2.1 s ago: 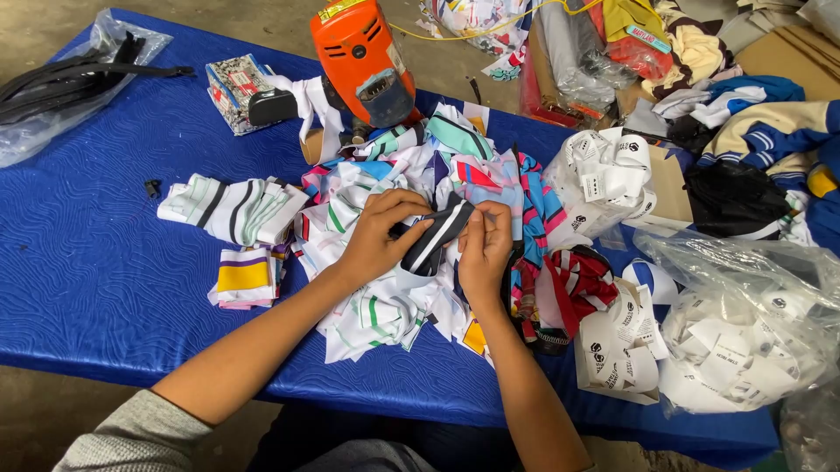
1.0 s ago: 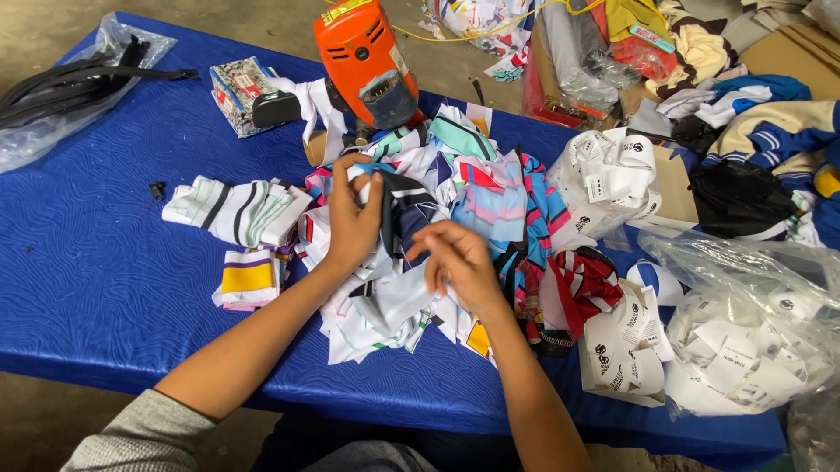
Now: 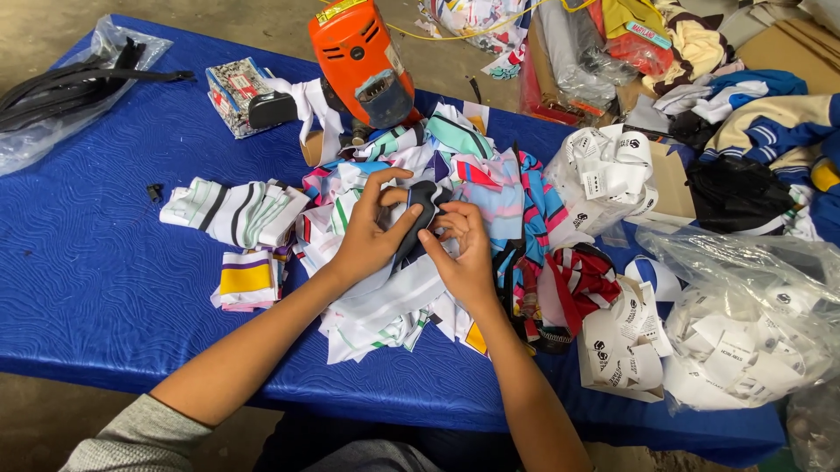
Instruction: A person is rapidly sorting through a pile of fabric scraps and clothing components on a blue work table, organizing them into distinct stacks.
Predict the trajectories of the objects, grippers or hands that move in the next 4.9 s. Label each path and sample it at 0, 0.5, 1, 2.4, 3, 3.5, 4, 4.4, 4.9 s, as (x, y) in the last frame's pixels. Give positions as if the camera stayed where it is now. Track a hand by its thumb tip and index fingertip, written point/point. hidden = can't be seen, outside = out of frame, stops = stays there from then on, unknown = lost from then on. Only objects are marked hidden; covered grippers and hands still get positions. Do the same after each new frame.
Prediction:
dark navy fabric strips with white stripes: (419, 220) (421, 233) (428, 223) (403, 204) (399, 220) (422, 216) (395, 201) (391, 201) (404, 213)
left hand: (417, 206)/(411, 175) (419, 213)/(428, 206) (424, 215)/(433, 202) (404, 188)/(408, 165) (397, 183)/(392, 186) (422, 223)/(411, 176) (384, 174)/(363, 154) (373, 171)/(353, 159) (398, 185)/(384, 172)
right hand: (421, 234)/(444, 206) (452, 221)/(473, 199) (450, 225)/(486, 178) (407, 241)/(410, 231) (407, 242)/(414, 239) (454, 215)/(447, 218) (406, 248)/(413, 246) (430, 235)/(417, 229) (414, 233)/(420, 234)

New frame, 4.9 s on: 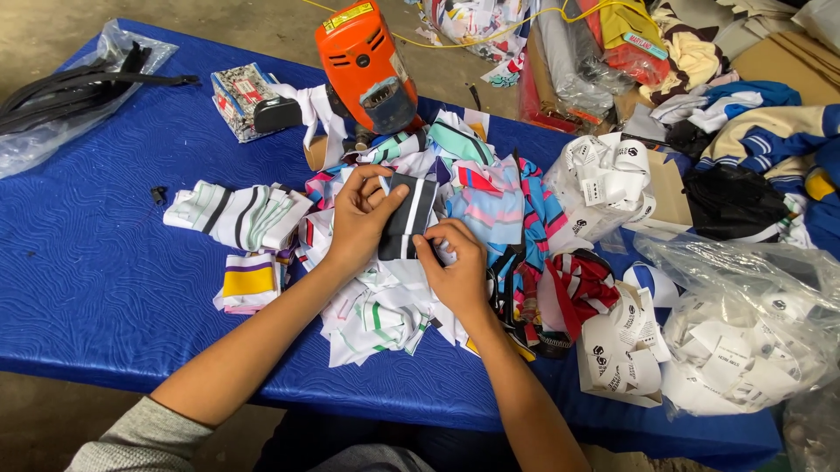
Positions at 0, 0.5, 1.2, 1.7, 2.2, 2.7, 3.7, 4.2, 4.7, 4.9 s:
dark navy fabric strips with white stripes: (407, 218) (442, 232) (443, 229) (436, 231) (424, 237) (422, 228) (413, 211) (415, 212) (402, 205) (403, 206)
left hand: (402, 190)/(388, 177) (425, 218)/(417, 171) (415, 222)/(421, 196) (415, 217)/(420, 199) (415, 220)/(424, 201) (405, 220)/(416, 197) (399, 204)/(399, 184) (383, 202)/(385, 170) (385, 193)/(371, 154) (386, 181)/(374, 156)
right hand: (417, 237)/(423, 239) (486, 220)/(480, 205) (445, 236)/(483, 188) (432, 239)/(461, 189) (420, 250)/(436, 200) (419, 242)/(437, 205) (425, 235)/(418, 227) (419, 250)/(415, 253) (419, 255)/(409, 258) (432, 249)/(418, 252)

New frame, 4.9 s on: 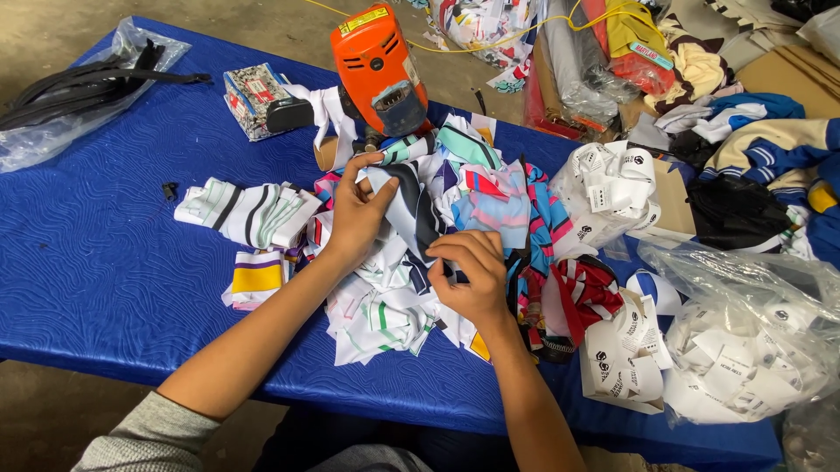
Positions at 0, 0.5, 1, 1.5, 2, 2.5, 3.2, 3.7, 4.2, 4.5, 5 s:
dark navy fabric strips with white stripes: (412, 207) (415, 214) (374, 206) (370, 214) (376, 220) (389, 231) (390, 218) (364, 217) (361, 216) (373, 221) (384, 214)
left hand: (396, 182)/(384, 157) (399, 187)/(396, 163) (315, 149)/(359, 150) (309, 152)/(353, 151) (318, 149)/(365, 147) (375, 169)/(374, 165) (378, 184)/(374, 181) (330, 157)/(353, 151) (333, 157)/(353, 155) (345, 173)/(356, 155) (346, 168)/(338, 145)
right hand: (441, 250)/(427, 254) (463, 251)/(447, 258) (436, 273)/(431, 280) (435, 274)/(430, 283) (419, 276)/(415, 265) (421, 264)/(419, 265) (441, 234)/(436, 231) (420, 258)/(417, 254) (396, 265)/(389, 267) (422, 251)/(408, 253) (415, 285)/(410, 263)

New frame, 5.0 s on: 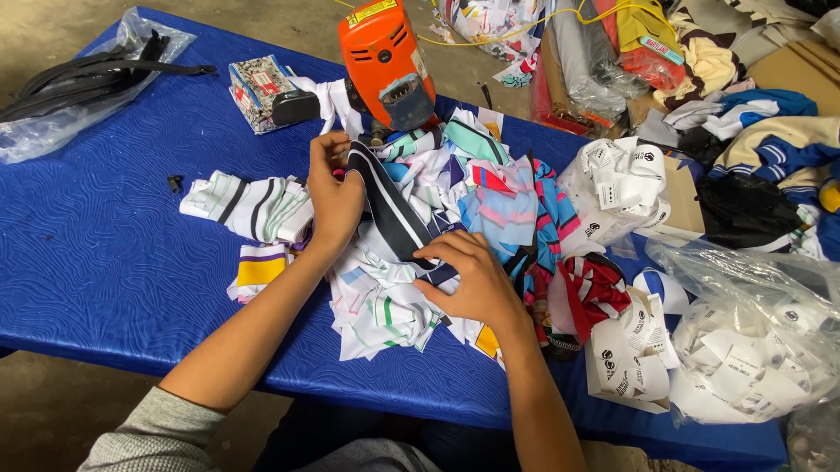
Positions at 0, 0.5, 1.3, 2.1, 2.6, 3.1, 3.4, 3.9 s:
dark navy fabric strips with white stripes: (390, 210) (401, 199) (396, 223) (397, 225) (398, 229) (398, 232) (399, 236) (420, 251)
left hand: (351, 162)/(343, 139) (346, 152)/(340, 143) (377, 174)/(375, 168) (387, 180)/(392, 166) (387, 179)/(387, 172) (375, 193)/(379, 158) (366, 210)/(398, 160) (442, 236)/(449, 207)
right hand: (420, 281)/(415, 259) (474, 231)/(467, 224) (439, 286)/(434, 287) (438, 243)/(436, 232) (437, 264)/(436, 260) (438, 256)/(436, 240) (435, 254)/(437, 230) (448, 238)/(457, 215)

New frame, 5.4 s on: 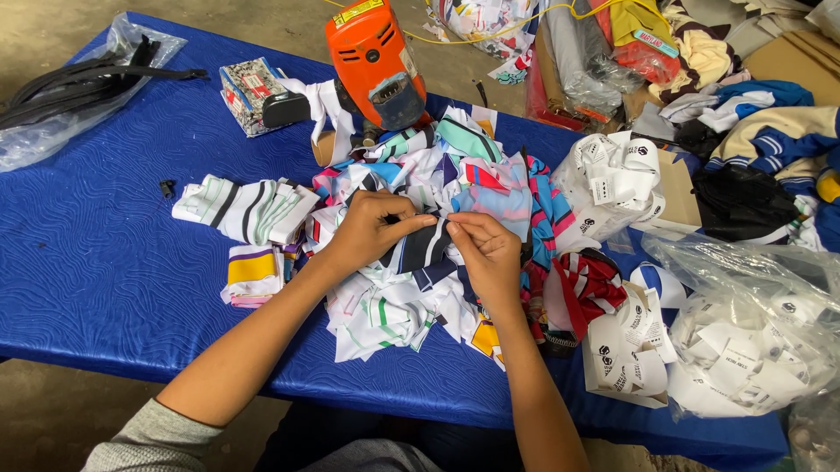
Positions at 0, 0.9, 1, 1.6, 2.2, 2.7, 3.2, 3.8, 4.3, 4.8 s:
dark navy fabric strips with white stripes: (423, 245) (407, 222) (407, 220) (426, 238) (428, 241) (425, 238) (440, 249) (436, 240) (448, 223) (452, 227)
left hand: (433, 219)/(414, 231) (393, 170)/(395, 191) (386, 163)/(390, 185) (406, 197)/(408, 212) (404, 232)/(396, 223) (404, 208)/(402, 203) (444, 256)/(444, 248) (445, 241)/(451, 223) (441, 221)/(447, 218) (441, 226)/(451, 222)
right hand: (451, 224)/(450, 213) (413, 250)/(408, 240) (430, 244)/(427, 245) (456, 236)/(457, 250) (457, 248)/(466, 250) (448, 257)/(456, 258) (452, 257)/(450, 238) (448, 246)/(448, 239) (466, 224)/(470, 214) (459, 228)/(449, 210)

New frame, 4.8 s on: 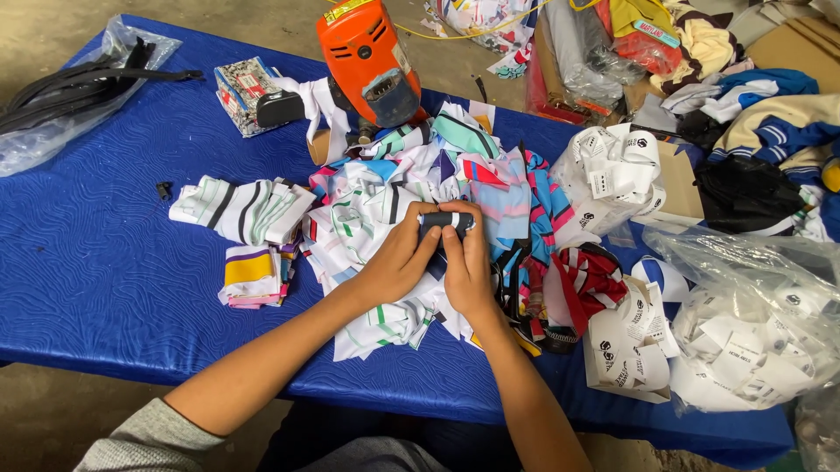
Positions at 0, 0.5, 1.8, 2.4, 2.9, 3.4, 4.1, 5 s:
dark navy fabric strips with white stripes: (445, 224) (441, 222) (238, 272) (245, 272) stops
left hand: (434, 223)/(444, 219) (410, 209)/(434, 219) (432, 233)/(438, 241) (436, 237)/(441, 244) (436, 237)/(442, 246) (441, 235)/(446, 244) (438, 246)/(435, 235) (432, 239)/(437, 223)
right hand: (452, 226)/(442, 207) (454, 221)/(449, 206) (237, 283)/(242, 266) (190, 278)/(196, 255) (241, 210)/(242, 203) (270, 166)/(278, 166) (253, 244)/(271, 214) (415, 288)/(438, 258)

